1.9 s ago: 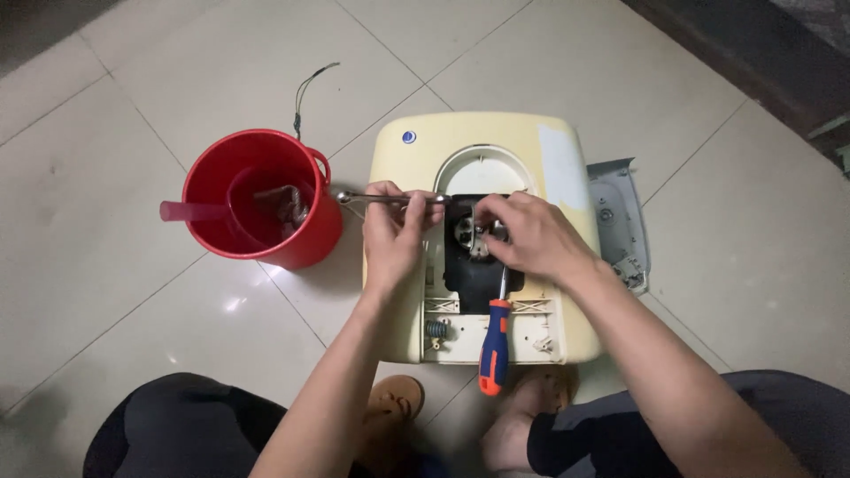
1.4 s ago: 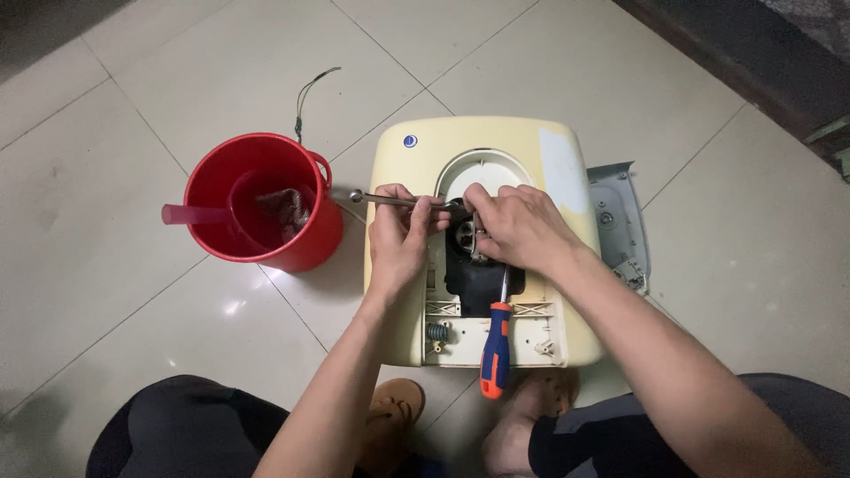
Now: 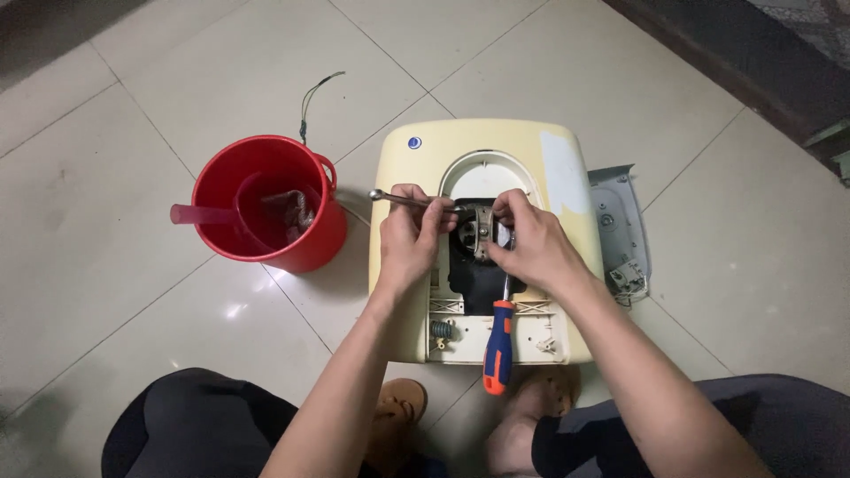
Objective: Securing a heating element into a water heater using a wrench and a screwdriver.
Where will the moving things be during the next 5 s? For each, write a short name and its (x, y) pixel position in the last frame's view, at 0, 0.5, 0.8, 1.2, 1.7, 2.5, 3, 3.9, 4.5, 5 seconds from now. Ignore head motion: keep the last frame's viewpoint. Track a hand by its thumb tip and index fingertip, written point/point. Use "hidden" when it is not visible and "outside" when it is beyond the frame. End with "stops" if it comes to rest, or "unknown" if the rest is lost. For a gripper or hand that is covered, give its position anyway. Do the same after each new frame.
silver metal wrench: (417, 203) (478, 226) (498, 222) (428, 200) (408, 200) (426, 207) (483, 231) (401, 199) (409, 198) (413, 198)
left hand: (435, 202)/(429, 202) (475, 231)/(486, 224) (472, 224)/(491, 213) (451, 209)/(448, 206) (430, 201)/(421, 198) (451, 218)/(445, 212) (469, 237)/(485, 220) (433, 195)/(416, 197) (436, 197)/(423, 198) (438, 198)/(427, 199)
right hand: (489, 248)/(499, 212) (488, 250)/(497, 217) (489, 271)/(498, 231) (489, 266)/(484, 196) (487, 234)/(478, 212) (490, 267)/(473, 202) (492, 269)/(478, 200) (487, 238)/(470, 194) (485, 237)/(474, 200) (486, 234)/(476, 205)

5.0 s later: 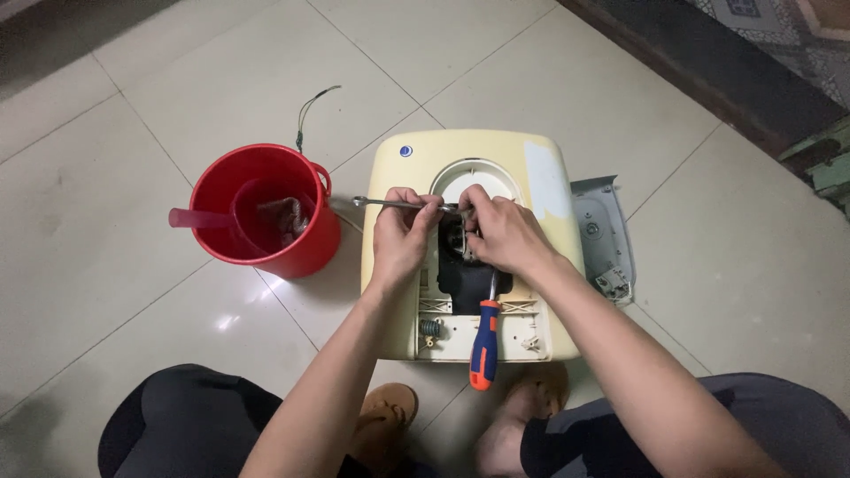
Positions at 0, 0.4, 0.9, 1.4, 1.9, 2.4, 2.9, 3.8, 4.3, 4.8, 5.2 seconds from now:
silver metal wrench: (406, 204) (423, 211) (459, 228) (483, 234) (480, 237) (416, 211) (417, 211) (416, 208) (439, 219) (466, 226) (471, 228)
left hand: (431, 205)/(420, 206) (449, 220)/(441, 217) (466, 235)/(470, 237) (470, 235)/(476, 226) (472, 237)/(476, 228) (441, 214)/(430, 213) (436, 215)/(429, 212) (436, 212)/(430, 213) (453, 229)/(451, 220) (465, 236)/(470, 229) (451, 239)/(467, 215)
right hand: (476, 240)/(467, 212) (481, 246)/(481, 211) (476, 269)/(468, 212) (471, 268)/(466, 206) (474, 266)/(468, 206) (474, 250)/(470, 218) (472, 240)/(469, 220) (476, 244)/(468, 217) (475, 272)/(460, 210) stops

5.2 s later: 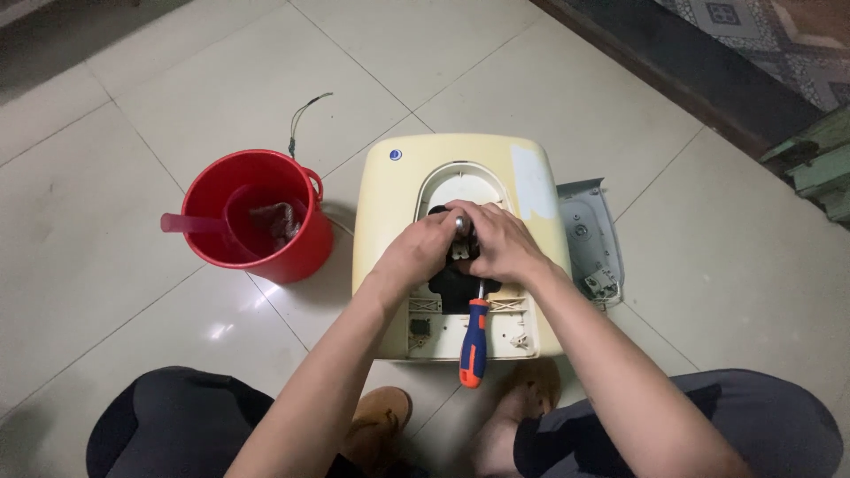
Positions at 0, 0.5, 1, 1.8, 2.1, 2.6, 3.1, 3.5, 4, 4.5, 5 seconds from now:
silver metal wrench: (461, 228) (433, 220) (399, 202) (402, 202) (401, 202) (401, 202) (401, 200) (422, 212) (461, 234) (451, 213) (403, 193)
left hand: (441, 239)/(457, 216) (448, 231)/(452, 223) (432, 208)/(421, 206) (432, 210)/(422, 207) (433, 209)/(425, 206) (433, 209)/(426, 209) (434, 212)/(426, 210) (444, 225)/(444, 220) (461, 235)/(460, 226) (461, 228)/(458, 226) (434, 198)/(425, 198)
right hand: (464, 273)/(454, 206) (466, 269)/(454, 206) (460, 247)/(453, 207) (465, 237)/(455, 202) (466, 232)/(457, 205) (467, 232)/(458, 206) (466, 233)/(455, 206) (462, 257)/(461, 205) (468, 267)/(464, 220) (467, 265)/(463, 214) (463, 235)/(464, 224)

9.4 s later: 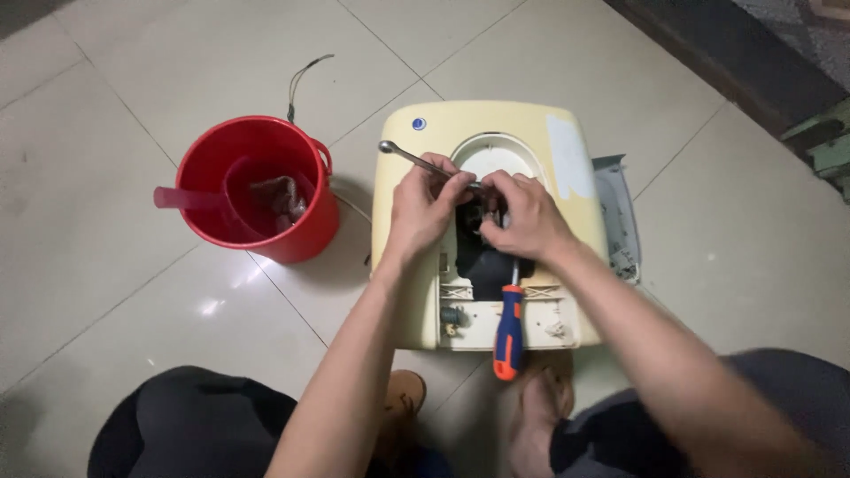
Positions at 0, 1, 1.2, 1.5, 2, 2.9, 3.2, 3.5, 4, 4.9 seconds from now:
silver metal wrench: (430, 167) (442, 163) (441, 158) (464, 186) (500, 220) (420, 157) (430, 163) (441, 165) (507, 199) (511, 194)
left hand: (465, 175)/(455, 175) (474, 184)/(465, 183) (467, 184)/(457, 178) (473, 208)/(477, 203) (493, 215)/(497, 206) (451, 166)/(442, 166) (459, 169)/(450, 171) (469, 175)/(459, 172) (498, 210)/(501, 205) (494, 214)/(495, 201)
right hand: (490, 220)/(485, 195) (479, 225)/(492, 211) (483, 222)/(495, 207) (491, 232)/(491, 199) (487, 233)/(496, 204) (501, 220)/(497, 201) (503, 217)/(500, 193) (496, 222)/(501, 191) (515, 232)/(515, 192) (513, 226)/(517, 192)

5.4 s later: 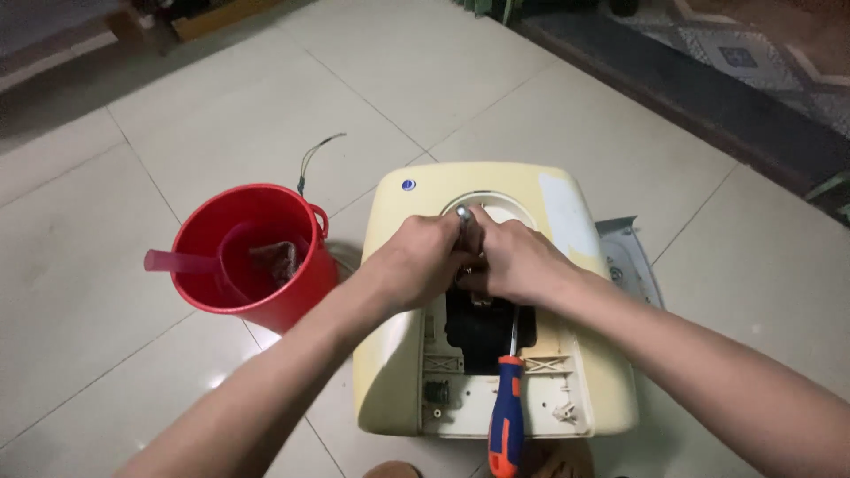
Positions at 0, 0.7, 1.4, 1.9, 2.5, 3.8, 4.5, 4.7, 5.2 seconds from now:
silver metal wrench: (467, 232) (461, 246) (468, 249) (475, 256) (488, 266) (473, 226) (498, 262) (495, 265) (475, 243)
left hand: (465, 262)/(462, 250) (461, 267)/(464, 261) (472, 264)/(477, 267) (476, 273)/(480, 266) (480, 281)/(486, 280) (482, 234)/(487, 232) (487, 271)/(490, 272) (487, 286)/(486, 277) (483, 275)/(481, 270)
right hand: (458, 284)/(467, 240) (506, 277)/(487, 245) (514, 276)/(482, 246) (503, 287)/(491, 246) (512, 318)/(492, 257) (487, 287)/(493, 270) (500, 306)/(496, 261) (495, 315)/(496, 264) (516, 299)/(506, 268)

